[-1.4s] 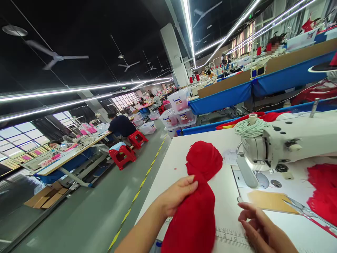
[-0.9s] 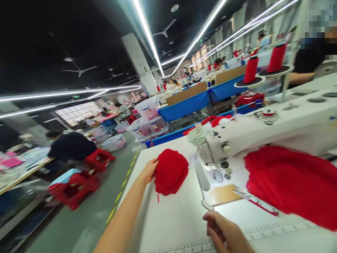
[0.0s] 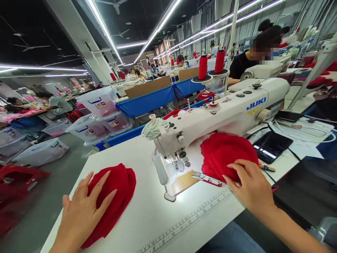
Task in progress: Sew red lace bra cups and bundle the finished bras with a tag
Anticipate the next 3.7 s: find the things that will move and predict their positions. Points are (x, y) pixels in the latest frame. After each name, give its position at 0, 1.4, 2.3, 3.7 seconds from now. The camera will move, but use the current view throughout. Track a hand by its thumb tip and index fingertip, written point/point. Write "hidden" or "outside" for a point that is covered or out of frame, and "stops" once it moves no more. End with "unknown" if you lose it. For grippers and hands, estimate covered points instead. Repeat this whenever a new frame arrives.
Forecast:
red lace bra cup: (110, 197) (105, 203) stops
red lace bra cup: (232, 156) (251, 144) (213, 204) (162, 219)
left hand: (109, 189)/(107, 174) (250, 185)/(251, 167) (181, 215)/(183, 194) (162, 232)/(165, 211)
right hand: (229, 171)/(229, 167) (268, 135)/(269, 128) (226, 183)/(219, 166) (241, 164)/(235, 167)

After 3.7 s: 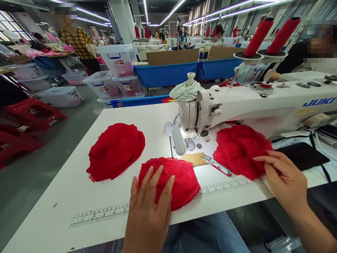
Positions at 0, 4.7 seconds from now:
red lace bra cup: (242, 150) outside
stack of red lace bra cups: (242, 155) (274, 150)
left hand: (165, 193)/(173, 177) (259, 156)/(238, 141)
right hand: (265, 161)/(256, 162) outside

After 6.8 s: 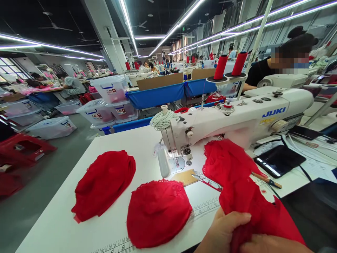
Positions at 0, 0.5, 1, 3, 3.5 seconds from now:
red lace bra cup: (258, 214) (218, 209) (182, 218) (178, 192) (178, 192)
stack of red lace bra cups: (227, 162) (227, 162) (227, 162) (228, 194) (217, 209)
left hand: (250, 214)/(253, 201) (205, 202)/(201, 184) (160, 185)/(166, 183) (212, 202)/(201, 187) (195, 189)/(191, 196)

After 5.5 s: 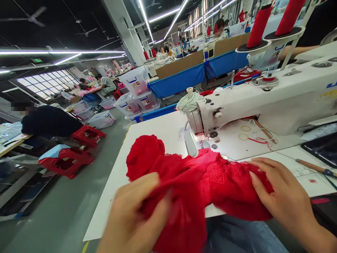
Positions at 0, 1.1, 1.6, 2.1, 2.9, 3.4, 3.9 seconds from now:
red lace bra cup: (179, 211) (184, 211) hidden hidden (196, 189) (203, 185) (210, 180)
stack of red lace bra cups: (240, 188) (263, 183) (297, 197) hidden (282, 170) (283, 168) (279, 163)
left hand: (168, 187)/(150, 209) (209, 195)/(197, 205) (275, 181)/(286, 189) outside/(336, 171) (252, 185)/(252, 166) (179, 164)/(182, 168) (179, 168)/(182, 164)
right hand: (253, 175)/(247, 165) (228, 188)/(223, 186) (310, 191)/(274, 177) unknown

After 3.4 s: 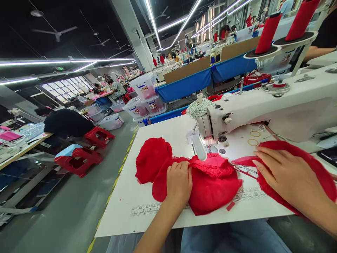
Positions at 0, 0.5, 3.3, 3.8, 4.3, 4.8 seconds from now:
red lace bra cup: (162, 181) (162, 181) (162, 181) (162, 181) (162, 181) (165, 198)
red lace bra cup: (212, 190) (219, 185) (147, 194) (159, 198) (123, 212) (128, 228)
stack of red lace bra cups: (298, 176) (292, 170) hidden (236, 189) stops
left hand: (187, 167)/(190, 171) (187, 171)/(190, 167) (135, 165)/(138, 167) (150, 175)/(153, 178) (132, 192)/(126, 200) (133, 196)/(133, 202)
right hand: (260, 165)/(252, 158) (234, 164)/(234, 173) unknown

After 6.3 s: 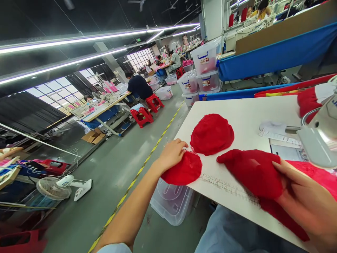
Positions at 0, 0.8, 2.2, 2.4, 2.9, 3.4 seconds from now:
red lace bra cup: (216, 182) (186, 190) (239, 187) (231, 185) stops
red lace bra cup: (183, 169) (184, 159) stops
left hand: (188, 151)/(192, 151) (190, 174)/(186, 181) (215, 162)/(220, 169) (206, 163)/(217, 165) (202, 174)/(213, 179) (214, 178)/(219, 184)

